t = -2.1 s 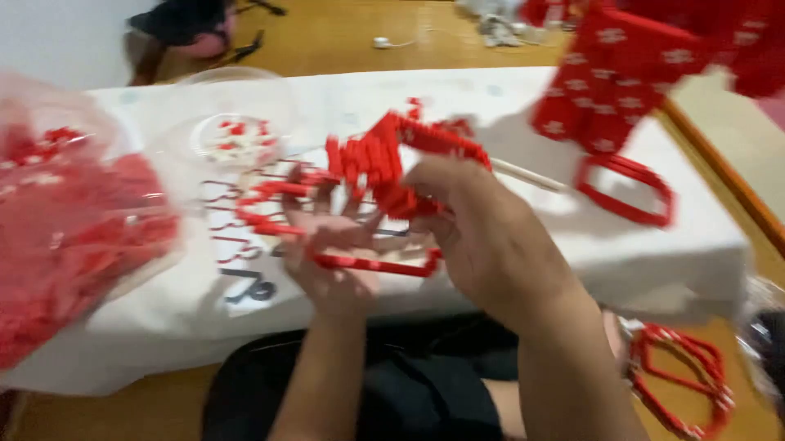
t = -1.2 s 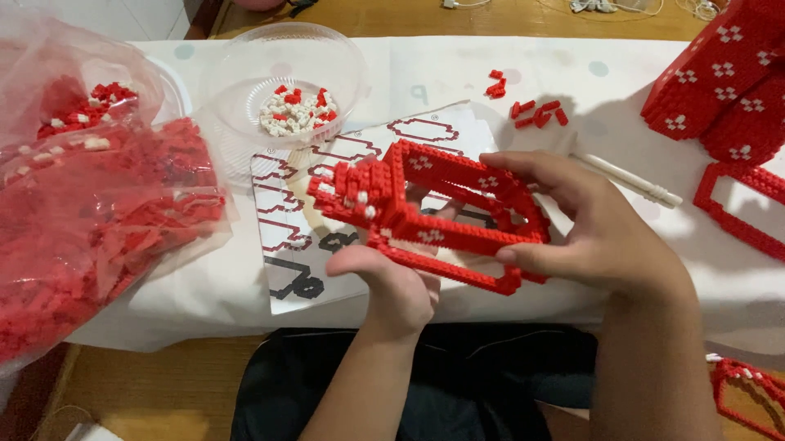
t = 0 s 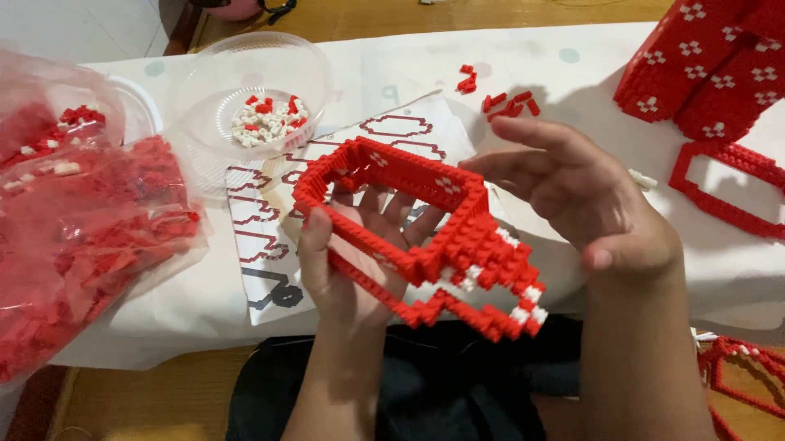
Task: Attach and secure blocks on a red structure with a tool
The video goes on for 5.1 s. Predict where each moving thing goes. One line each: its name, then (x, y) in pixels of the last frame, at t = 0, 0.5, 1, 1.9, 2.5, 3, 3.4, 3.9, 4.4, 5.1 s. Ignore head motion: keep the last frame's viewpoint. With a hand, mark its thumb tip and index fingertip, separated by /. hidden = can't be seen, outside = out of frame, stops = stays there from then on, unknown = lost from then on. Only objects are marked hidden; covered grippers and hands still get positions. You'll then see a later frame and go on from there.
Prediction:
red block frame with white flower motifs and tapered ends: (405, 233) (388, 227) (370, 231) (382, 221) (378, 234) (371, 235) (391, 265) (409, 291) (416, 295) (421, 257)
left hand: (321, 210)/(356, 159) (294, 219)/(329, 155) (273, 254)/(292, 144) (337, 233)/(343, 178) (345, 249)/(286, 198) (349, 256)/(293, 220) (426, 323)/(287, 232) (442, 375)/(295, 277) (452, 393)/(308, 298) (374, 257)/(366, 185)
right hand: (590, 262)/(501, 129) (555, 228)/(488, 159) (526, 320)/(469, 175) (519, 224)/(461, 156) (501, 249)/(466, 188) (516, 241)/(447, 158) (503, 224)/(462, 182) (513, 235)/(472, 188) (512, 228)/(472, 189) (500, 180)/(471, 176)

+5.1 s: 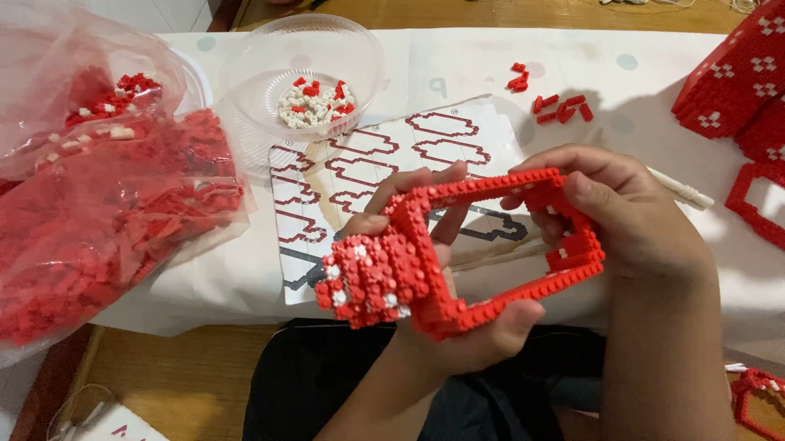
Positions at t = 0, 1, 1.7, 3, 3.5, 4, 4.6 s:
red block frame with white flower motifs and tapered ends: (476, 251) (436, 239) (450, 282) (284, 232) (292, 228) (298, 224) (302, 232)
left hand: (436, 245)/(431, 172) (311, 208)/(386, 151) (355, 189)/(446, 176) (178, 260)/(219, 137) unknown
right hand: (565, 180)/(530, 174) (710, 306)/(534, 176) (477, 329)/(483, 299) (597, 247)/(585, 189) (542, 232)/(518, 217) (537, 245)/(520, 214) (552, 279)/(517, 238)

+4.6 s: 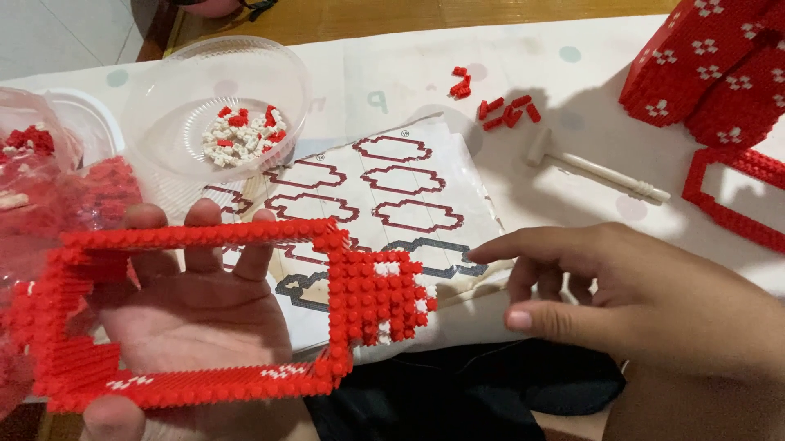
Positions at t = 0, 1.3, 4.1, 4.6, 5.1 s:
red block frame with white flower motifs and tapered ends: (211, 312) (216, 311) hidden hidden (268, 309)
right hand: (507, 317)/(469, 268) (510, 385)/(484, 355) (555, 416)/(469, 278) (546, 437)/(480, 360) (412, 262)/(389, 275)

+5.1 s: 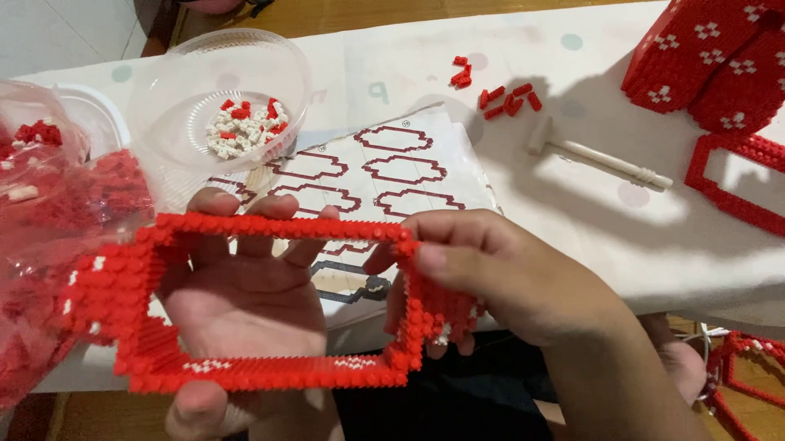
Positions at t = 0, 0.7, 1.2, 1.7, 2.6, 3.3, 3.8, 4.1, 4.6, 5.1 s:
red block frame with white flower motifs and tapered ends: (272, 301) (349, 304) (358, 368) (369, 349) (376, 342) (359, 352) (329, 335) (334, 317) (341, 258) (355, 222)
right hand: (415, 254)/(392, 268) (467, 277)/(477, 322) outside/(363, 407) (378, 439)/(352, 387) (390, 429)/(363, 382) outside/(357, 434) outside/(335, 396) outside/(310, 355) (432, 285)/(406, 220) (484, 235)/(454, 166)

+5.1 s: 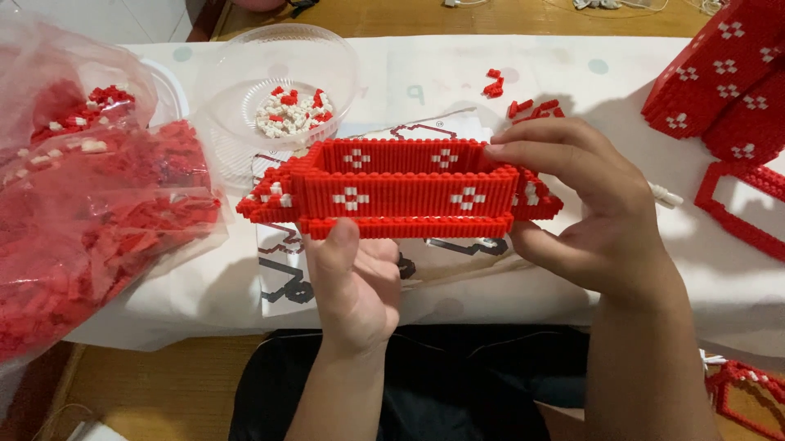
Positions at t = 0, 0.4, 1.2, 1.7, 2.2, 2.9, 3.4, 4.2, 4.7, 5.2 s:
red block frame with white flower motifs and tapered ends: (402, 189) (409, 193) (455, 199) (488, 204) (542, 215) (586, 179) (557, 141) (507, 162) (491, 156) (530, 135)
left hand: (349, 220)/(318, 149) (384, 230)/(306, 161) (401, 285)/(364, 162) (507, 285)/(461, 219) (550, 303)/(555, 248) (527, 309)/(492, 207) (451, 221)/(434, 169) (388, 218)/(369, 158) (372, 202)/(365, 166) (398, 225)/(369, 164)
right hand: (511, 214)/(494, 149) (476, 221)/(488, 150) (541, 193)/(535, 144) (524, 148)/(541, 107) (524, 152)/(548, 106) (623, 94)/(665, 68) (668, 98)/(671, 66) (673, 118)/(594, 96) (601, 138)/(602, 101) (640, 150)/(693, 27)

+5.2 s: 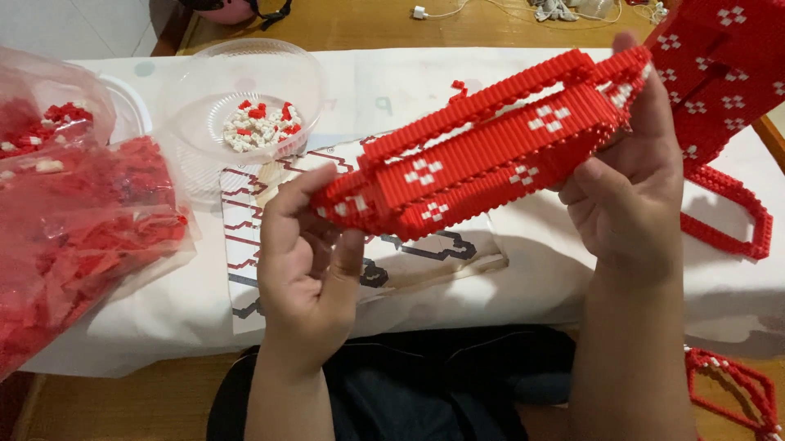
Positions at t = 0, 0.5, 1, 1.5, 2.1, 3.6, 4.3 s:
red block frame with white flower motifs and tapered ends: (485, 145) (525, 177) (552, 174) (557, 178) (563, 183) (572, 168) (513, 187)
left hand: (361, 236)/(332, 177) (497, 308)/(464, 186) (499, 310)/(470, 218) (497, 319)/(476, 240) (500, 322)/(480, 246) (444, 303)/(435, 193) (417, 263)/(368, 195)
right hand: (585, 157)/(626, 42) (610, 115)/(606, 80) (649, 125)/(666, 97) (627, 131)/(673, 114) (638, 135)/(682, 124) (685, 148)/(667, 105) (626, 165)/(615, 109)

